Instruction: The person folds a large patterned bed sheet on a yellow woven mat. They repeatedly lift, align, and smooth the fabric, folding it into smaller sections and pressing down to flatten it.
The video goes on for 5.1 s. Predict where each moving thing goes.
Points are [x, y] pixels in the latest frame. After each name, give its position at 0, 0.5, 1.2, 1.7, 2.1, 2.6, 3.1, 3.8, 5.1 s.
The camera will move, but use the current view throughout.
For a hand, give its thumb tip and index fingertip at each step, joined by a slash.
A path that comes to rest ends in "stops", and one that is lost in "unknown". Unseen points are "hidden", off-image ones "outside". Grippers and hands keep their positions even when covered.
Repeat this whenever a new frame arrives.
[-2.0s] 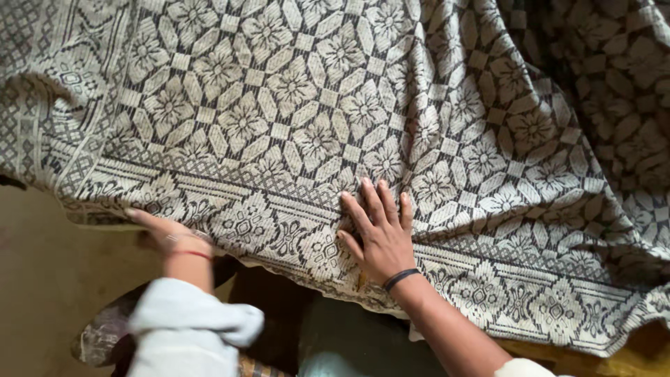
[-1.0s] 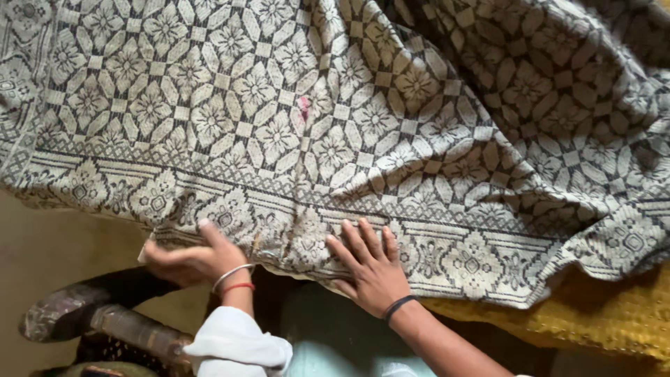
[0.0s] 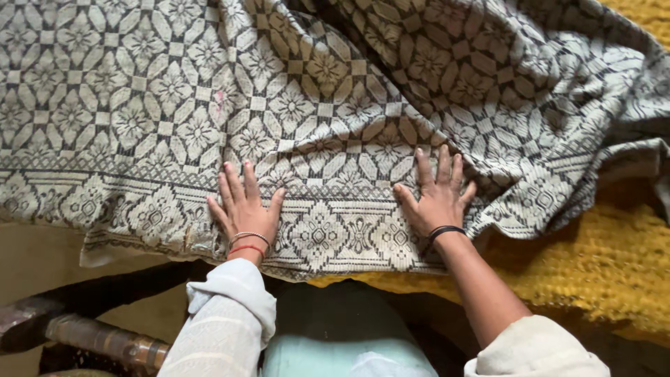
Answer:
grey floral patterned bed sheet: [309, 126] [322, 112] [345, 98] [394, 104] [440, 109] [459, 130] [448, 136] [468, 144] [428, 167]
left hand: [282, 192]/[246, 162] [378, 216]/[362, 187] [394, 159]/[389, 120] [526, 191]/[521, 139] [550, 208]/[555, 172] [561, 232]/[571, 206] [576, 281]/[570, 266] [561, 295]/[566, 288] [546, 322]/[542, 314]
right hand: [394, 188]/[418, 151] [472, 202]/[498, 187] [581, 211]/[591, 220] [613, 189]/[626, 187] [647, 199]/[666, 184] outside outside outside outside

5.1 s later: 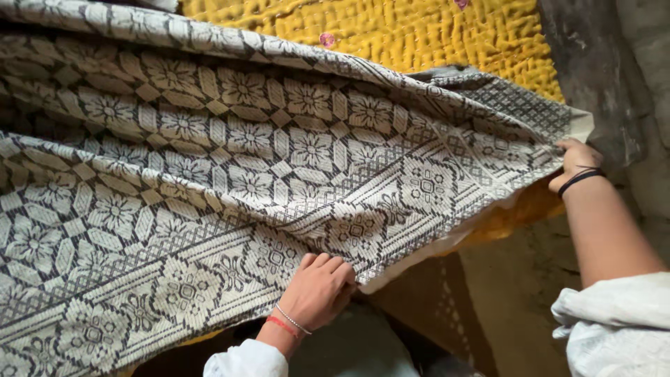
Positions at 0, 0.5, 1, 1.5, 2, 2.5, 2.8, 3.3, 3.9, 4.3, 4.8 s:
grey floral patterned bed sheet: [220, 173] [229, 152] [245, 144] [240, 144] [259, 149] [207, 129] [195, 115] [159, 66] [167, 99] outside outside
left hand: [354, 287]/[347, 282] [362, 178]/[356, 136] [387, 138]/[372, 85] [390, 121]/[381, 84] [202, 2]/outside outside outside outside outside outside outside
right hand: [561, 135]/[563, 137] [641, 89]/[643, 74] [564, 91]/[570, 94] [576, 101]/[593, 91] [386, 28]/[388, 21] [222, 61]/[224, 31] [226, 68]/[223, 31] outside outside outside outside

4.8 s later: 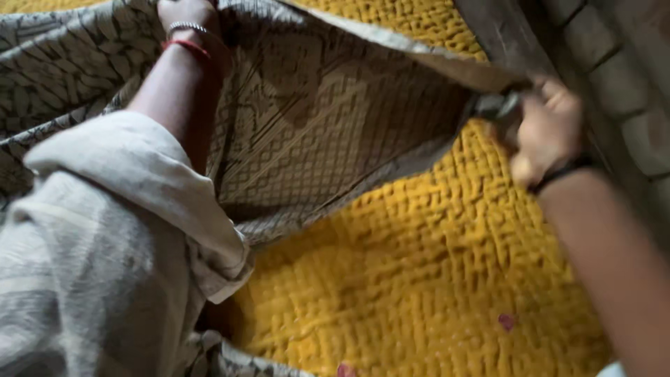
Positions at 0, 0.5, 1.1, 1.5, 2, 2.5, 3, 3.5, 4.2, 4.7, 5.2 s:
grey floral patterned bed sheet: [241, 157] [285, 114] [263, 135] [223, 123] [210, 159] [180, 211] [196, 264] [221, 302] [284, 295] [306, 308] [314, 286]
left hand: outside/[207, 1] [286, 17]/outside [295, 66]/[269, 60] [314, 75]/[306, 85] [302, 146]/[294, 134] [323, 209]/[305, 188] [284, 227]/[274, 214] [287, 262]/[273, 224] [318, 252]/[303, 213] [357, 266]/[338, 219] [438, 274]/[426, 225]
right hand: [520, 92]/[511, 77] [370, 24]/[379, 7] [370, 91]/[383, 67] [393, 42]/[387, 34] [370, 139]/[398, 118] [369, 123]/[371, 126] [430, 86]/[407, 88] [379, 232]/[388, 222] [509, 169]/[520, 165] [512, 240]/[506, 230] [497, 246]/[542, 232]

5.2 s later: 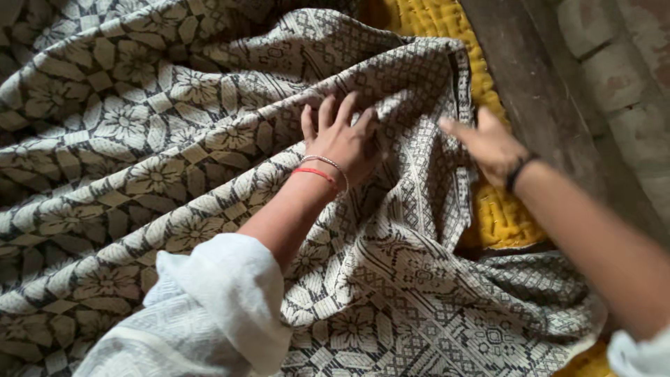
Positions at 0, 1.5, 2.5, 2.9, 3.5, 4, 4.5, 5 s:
grey floral patterned bed sheet: [262, 188] [283, 276] [317, 317] [323, 340] [299, 358] [288, 370] [286, 362] [287, 320]
left hand: [383, 155]/[368, 108] outside/[498, 362] outside outside outside outside outside outside
right hand: [440, 122]/[483, 110] [545, 199]/[546, 193] [615, 303]/[623, 282] [554, 279]/[582, 248] [585, 266]/[601, 265] [609, 267]/[624, 265] [540, 243]/[547, 228] [519, 193]/[535, 190]

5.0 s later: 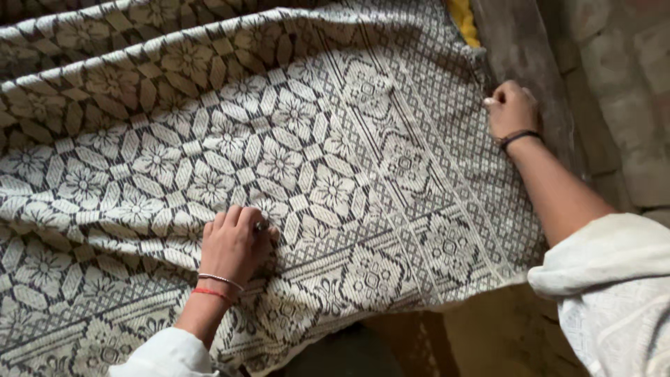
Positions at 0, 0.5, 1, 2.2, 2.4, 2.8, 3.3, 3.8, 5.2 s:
grey floral patterned bed sheet: [256, 173] [251, 142] [243, 115] [231, 62] [215, 75] [209, 64] [175, 134] [103, 187] [33, 189]
left hand: [271, 229]/[258, 216] [291, 183]/[270, 144] [294, 139]/[279, 125] [302, 20]/outside [302, 21]/outside [241, 80]/[209, 44] [89, 251]/[33, 234] [25, 331]/outside outside
right hand: [482, 100]/[496, 99] [505, 94]/[517, 100] [447, 38]/[464, 43] outside outside [322, 15]/outside [211, 179]/[204, 140] [170, 194]/[168, 151] [36, 288]/[16, 243]

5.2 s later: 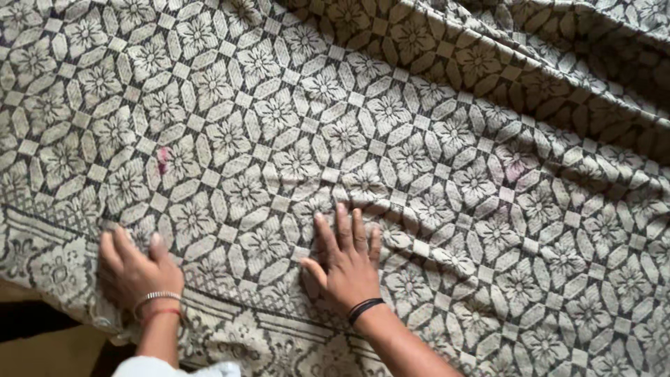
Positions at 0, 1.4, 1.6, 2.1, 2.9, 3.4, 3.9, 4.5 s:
grey floral patterned bed sheet: [345, 173] [262, 163] [257, 153] [203, 139] [179, 144] [178, 159] [176, 159] [168, 149]
left hand: [159, 237]/[119, 230] [136, 230]/[95, 199] [101, 210]/[65, 190] [75, 245]/[63, 247] [93, 297]/[95, 276] [83, 290]/[74, 280] [74, 308]/[80, 279] outside
right hand: [303, 260]/[321, 215] [188, 233]/[201, 193] [163, 228]/[176, 186] [67, 268]/[92, 217] [167, 305]/[199, 281] [176, 322]/[173, 306] [133, 346]/[144, 313] [34, 200]/[61, 149]

